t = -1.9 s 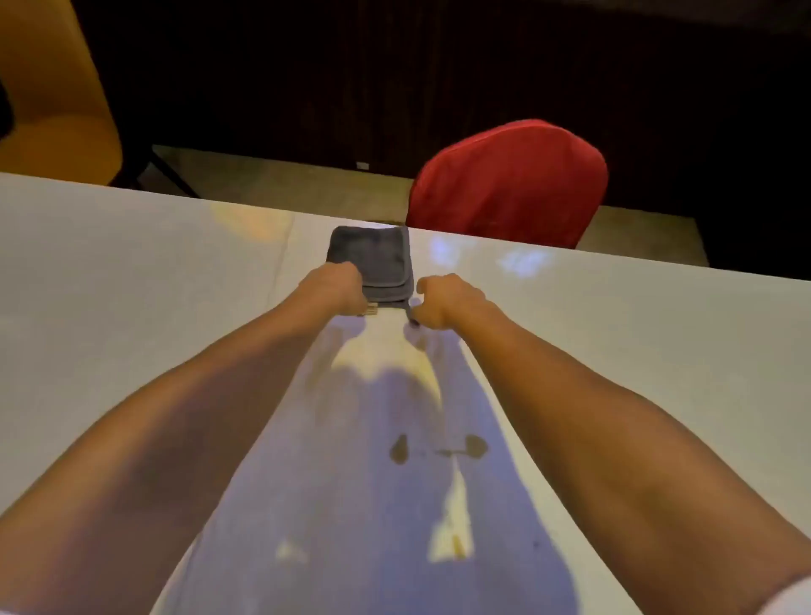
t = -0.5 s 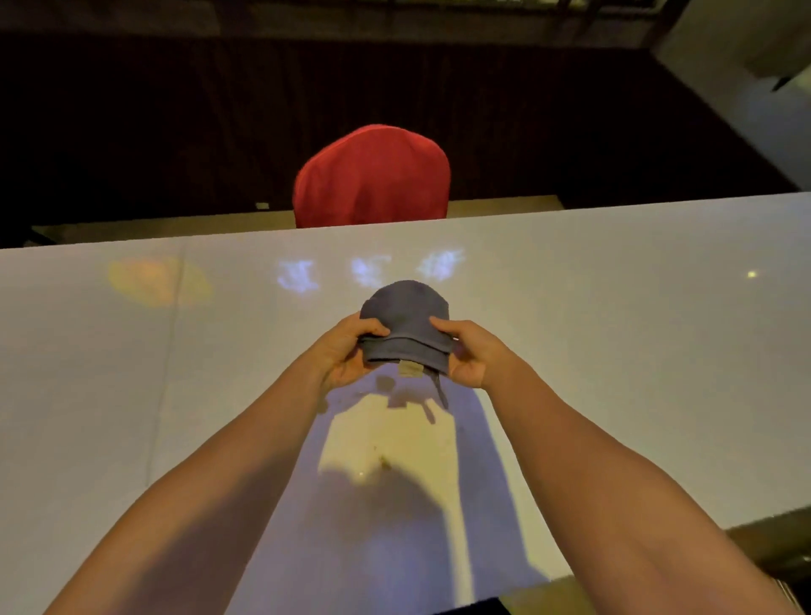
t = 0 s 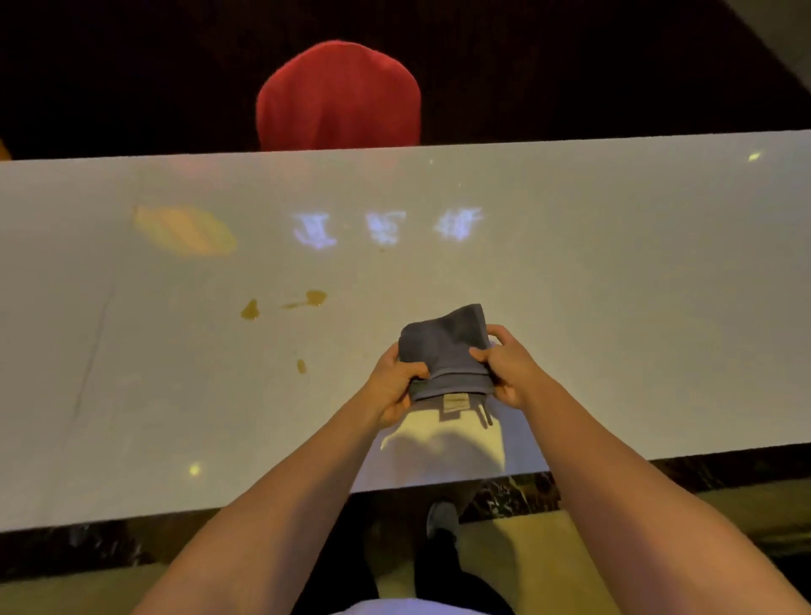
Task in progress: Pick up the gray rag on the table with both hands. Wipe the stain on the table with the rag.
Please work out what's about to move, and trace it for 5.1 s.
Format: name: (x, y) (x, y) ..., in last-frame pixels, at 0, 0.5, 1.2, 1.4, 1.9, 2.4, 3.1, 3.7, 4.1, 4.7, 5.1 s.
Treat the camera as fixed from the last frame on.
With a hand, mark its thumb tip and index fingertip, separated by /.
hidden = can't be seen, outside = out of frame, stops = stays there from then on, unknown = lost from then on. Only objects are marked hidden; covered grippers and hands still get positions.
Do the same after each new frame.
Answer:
folded gray rag: (445, 355) (451, 381) (343, 437) (439, 352) (369, 387) (292, 455) (352, 364) (318, 401) (372, 332) (228, 439) (173, 358)
left hand: (428, 380)/(431, 348) (340, 389)/(321, 373) (236, 408)/(202, 389) (235, 407)/(200, 389) (232, 408)/(201, 388) (223, 409)/(204, 390) (230, 414)/(206, 393) (234, 410)/(212, 392) (229, 412)/(204, 397) (134, 401)/(125, 388) (166, 418)/(123, 411)
right hand: (470, 354)/(467, 335) (414, 378)/(429, 338) (318, 461)/(301, 428) (410, 341)/(426, 312) (337, 395)/(339, 358) (252, 486)/(243, 444) (320, 362)/(331, 329) (284, 409)/(289, 371) (339, 334)/(349, 301) (202, 490)/(172, 479) (151, 393)/(128, 379)

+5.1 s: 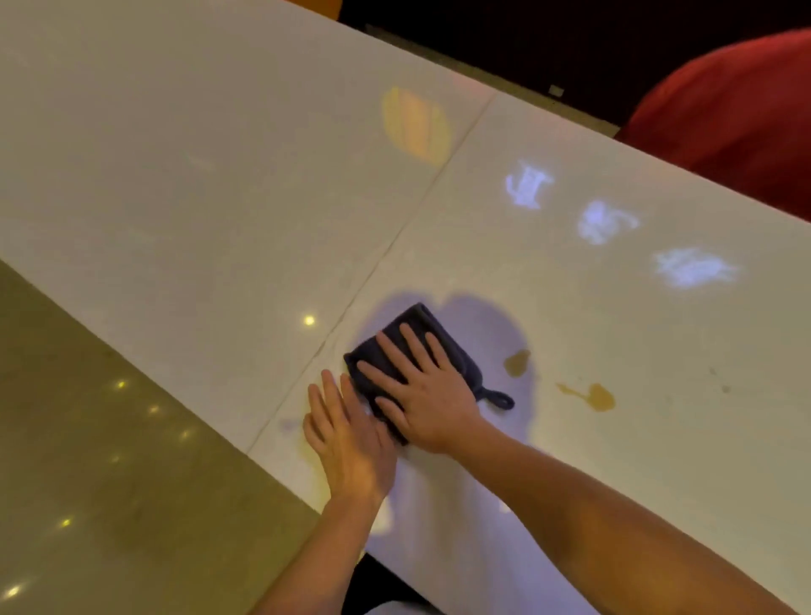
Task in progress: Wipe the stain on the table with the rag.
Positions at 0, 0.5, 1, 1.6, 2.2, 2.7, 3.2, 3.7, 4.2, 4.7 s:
folded gray rag: (412, 369) (471, 330) (479, 396) (557, 438) (751, 462) outside outside (794, 393) (664, 435) (733, 482)
left hand: (374, 420)/(342, 386) (404, 388)/(364, 362) (398, 389)/(359, 359) (412, 385)/(372, 353) (558, 374)/(522, 324) (569, 376)/(519, 325) (572, 379)/(524, 325) (566, 377)/(519, 323) (565, 378)/(524, 326) (567, 378)/(524, 328)
right hand: (379, 399)/(363, 363) (450, 361)/(425, 335) (444, 425)/(428, 390) (533, 462)/(510, 425) (702, 445)/(712, 406) (787, 408)/outside (778, 369)/(803, 339) (741, 379)/(766, 348) (624, 411)/(631, 372) (661, 451)/(688, 418)

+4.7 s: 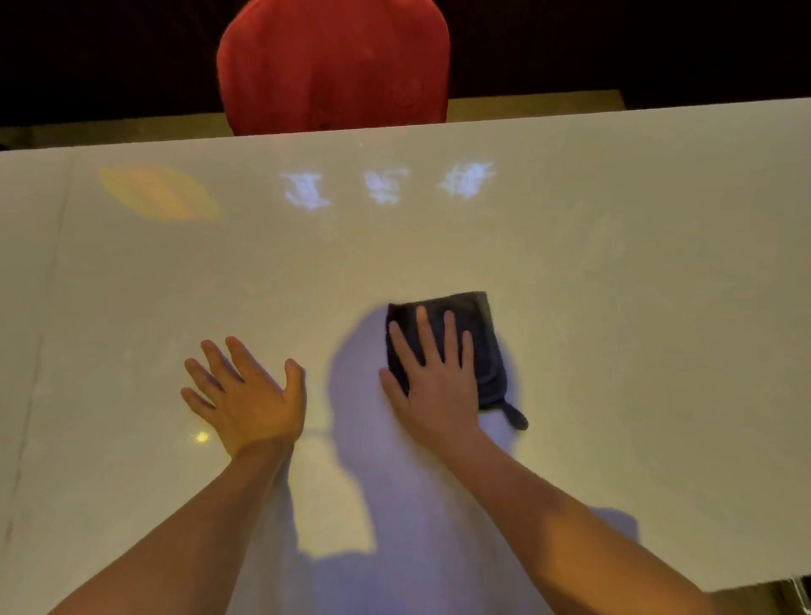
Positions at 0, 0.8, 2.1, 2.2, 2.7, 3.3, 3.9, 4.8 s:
folded gray rag: (445, 354) (523, 326) (420, 333) (346, 392) (326, 283) (237, 278) (301, 288) (428, 457)
left hand: (290, 364)/(228, 347) (292, 365)/(228, 346) (233, 421)/(210, 380) (199, 442)/(164, 407) (180, 457)/(149, 426) (183, 462)/(155, 434) (181, 461)/(153, 435) (195, 460)/(153, 438)
right hand: (385, 370)/(395, 327) (502, 341)/(503, 299) (377, 349)/(392, 305) (307, 422)/(311, 372) (291, 308)/(297, 262) (230, 316)/(207, 284) (298, 320)/(282, 285) (390, 492)/(395, 437)

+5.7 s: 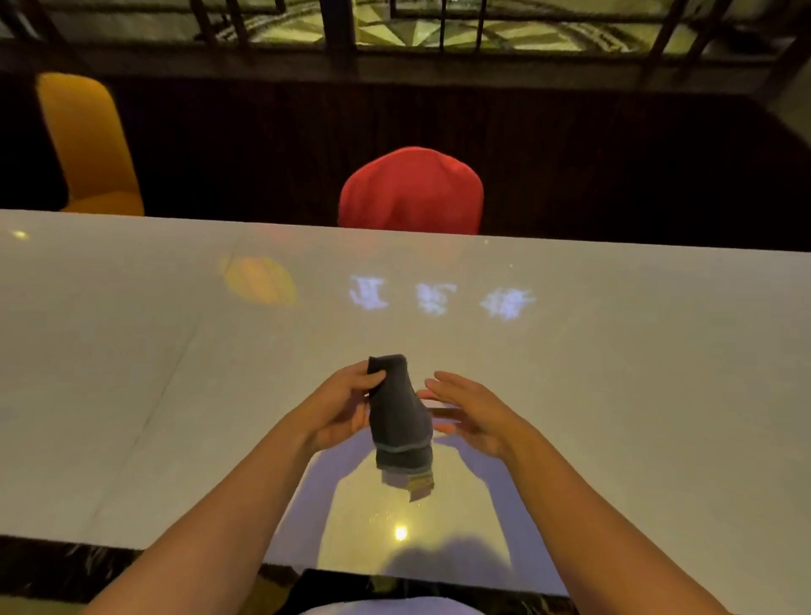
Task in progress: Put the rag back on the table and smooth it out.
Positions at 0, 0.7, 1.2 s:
folded gray rag: (399, 413) (266, 301) (291, 259)
left hand: (386, 379)/(394, 372) (226, 262)/(235, 264) (265, 233)/(270, 238)
right hand: (424, 384)/(431, 377) (290, 282)/(288, 287) (316, 246)/(310, 249)

